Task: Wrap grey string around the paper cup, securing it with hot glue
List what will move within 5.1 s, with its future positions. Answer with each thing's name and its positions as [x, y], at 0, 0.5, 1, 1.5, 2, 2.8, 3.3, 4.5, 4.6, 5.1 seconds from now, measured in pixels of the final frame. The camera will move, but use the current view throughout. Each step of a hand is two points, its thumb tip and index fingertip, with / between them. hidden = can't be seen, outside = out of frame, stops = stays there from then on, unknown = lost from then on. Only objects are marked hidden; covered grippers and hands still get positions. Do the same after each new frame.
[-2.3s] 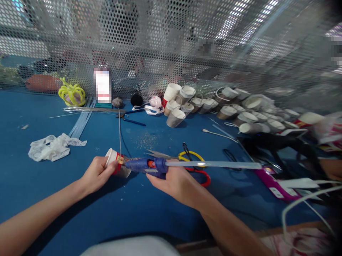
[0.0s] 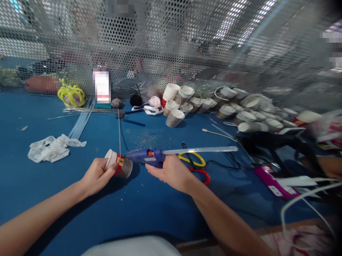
blue hot glue gun: [150, 156] [156, 142] [152, 132] [156, 136] stops
grey string: [120, 137] [119, 134] [117, 132] [119, 136] [130, 134] [126, 136] [123, 136] stops
left hand: [116, 164]/[109, 175] [113, 159]/[106, 171] [115, 162]/[107, 175] [122, 170]/[114, 181] [116, 155]/[120, 165] [115, 159]/[112, 171] [115, 160]/[112, 173] [119, 168]/[118, 170] [118, 164]/[120, 162] [118, 157]/[121, 158]
right hand: [148, 166]/[151, 170] [154, 151]/[157, 152] [152, 133]/[152, 133] [120, 153]/[118, 154] [131, 142]/[132, 145] [127, 142]/[128, 145] [125, 146]/[125, 149] stops

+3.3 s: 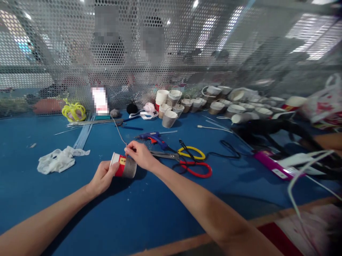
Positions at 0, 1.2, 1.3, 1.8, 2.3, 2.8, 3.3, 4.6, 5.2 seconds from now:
blue hot glue gun: [153, 138] [153, 138] [153, 138] [153, 138] [153, 138] [153, 138] [153, 138] [153, 138] [152, 127]
grey string: [123, 141] [122, 141] [122, 141] [123, 140] [120, 142] [120, 142] [119, 142] [113, 138] [113, 138]
left hand: [118, 162]/[116, 175] [122, 169]/[121, 171] [121, 165]/[123, 164] [120, 159]/[123, 160] [123, 165]/[122, 167] [121, 162]/[122, 168] [121, 160]/[121, 168] [121, 158]/[122, 166] [118, 158]/[121, 166]
right hand: [126, 149]/[126, 152] [126, 148]/[127, 152] [126, 148]/[128, 151] [127, 148]/[128, 150] [125, 152]/[125, 154] [125, 153]/[125, 154] [124, 152]/[125, 155] [144, 124]/[140, 130] [155, 138]/[157, 131]

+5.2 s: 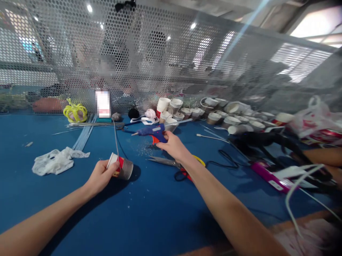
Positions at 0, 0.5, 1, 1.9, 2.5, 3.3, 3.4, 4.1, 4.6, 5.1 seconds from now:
blue hot glue gun: [154, 132] [151, 150] [148, 163] [147, 171] [149, 166] [149, 163] [149, 164] [148, 162] [149, 165] [148, 166]
left hand: [120, 162]/[121, 171] [116, 160]/[117, 169] [117, 161]/[118, 171] [117, 161]/[118, 171] [117, 162]/[116, 173] [117, 164]/[114, 176] [117, 164]/[115, 175] [116, 165]/[113, 176] [117, 164]/[116, 174] [117, 163]/[116, 174]
right hand: [157, 144]/[158, 137] [149, 163]/[146, 163] [146, 170]/[146, 169] [146, 176]/[149, 179] [146, 172]/[146, 172] [146, 172]/[146, 170] [147, 171]/[147, 170] [147, 168]/[148, 170] [147, 171]/[146, 171] [148, 172]/[150, 175]

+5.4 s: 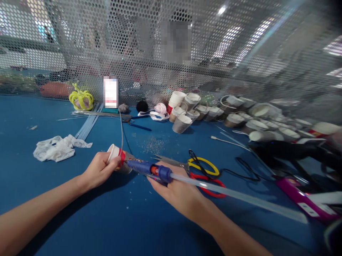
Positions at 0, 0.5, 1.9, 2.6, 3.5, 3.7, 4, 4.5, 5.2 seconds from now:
blue hot glue gun: [153, 171] [152, 172] [154, 158] [155, 159] [152, 168] [149, 172] [155, 165] [153, 157] [157, 137]
left hand: [119, 157]/[118, 169] [118, 158]/[118, 169] [118, 165]/[113, 176] [118, 164]/[113, 176] [118, 160]/[119, 170] [118, 158]/[118, 169] [118, 159]/[118, 169] [118, 161]/[118, 171] [119, 163]/[114, 175]
right hand: [153, 176]/[155, 181] [153, 178]/[156, 183] [153, 168]/[158, 175] [153, 168]/[159, 176] [152, 176]/[153, 177] [152, 180]/[156, 184] [154, 172]/[153, 174] [151, 166]/[159, 175] [154, 143]/[156, 144]

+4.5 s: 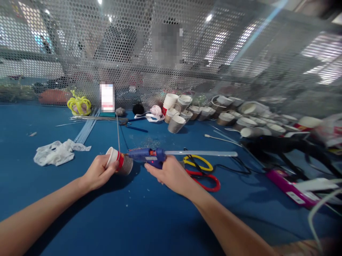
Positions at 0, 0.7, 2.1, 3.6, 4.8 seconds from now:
red and white paper cup partly wrapped in string: [120, 161] [120, 163] [123, 170] [122, 173] [123, 170]
blue hot glue gun: [150, 156] [153, 138] [150, 140] stops
grey string: [119, 137] [118, 138] [131, 138] [127, 140] [126, 139]
left hand: [116, 161]/[117, 171] [118, 163]/[113, 175] [119, 161]/[116, 174] [114, 175]/[108, 191] [114, 176]/[114, 189]
right hand: [147, 164]/[156, 172] [150, 143]/[152, 144] [126, 147]/[125, 150] [122, 153]/[127, 158] [133, 138]/[125, 156]

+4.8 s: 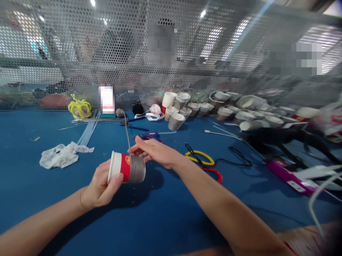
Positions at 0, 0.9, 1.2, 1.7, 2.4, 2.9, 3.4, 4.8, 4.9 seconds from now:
red and white paper cup partly wrapped in string: [127, 169] [127, 162] [130, 171] [129, 174] [125, 166] [123, 163] stops
blue hot glue gun: [152, 137] [152, 137] [152, 137] [152, 137] [154, 128] [155, 154] [152, 155] [153, 158] [153, 159]
grey string: [128, 139] [125, 139] [122, 141] [125, 143] [124, 139] stops
left hand: [119, 174]/[120, 187] [129, 168]/[128, 169] [134, 176]/[125, 181] [129, 164]/[121, 177] [123, 160]/[117, 173] [121, 159]/[116, 173] [122, 158]/[118, 171] stops
right hand: [135, 137]/[128, 155] [130, 170]/[127, 152] [134, 156]/[121, 159] [143, 139]/[134, 142] [157, 139]/[157, 131] [152, 164]/[154, 171] [151, 165]/[159, 176] [151, 168]/[156, 174] [151, 168]/[155, 174]

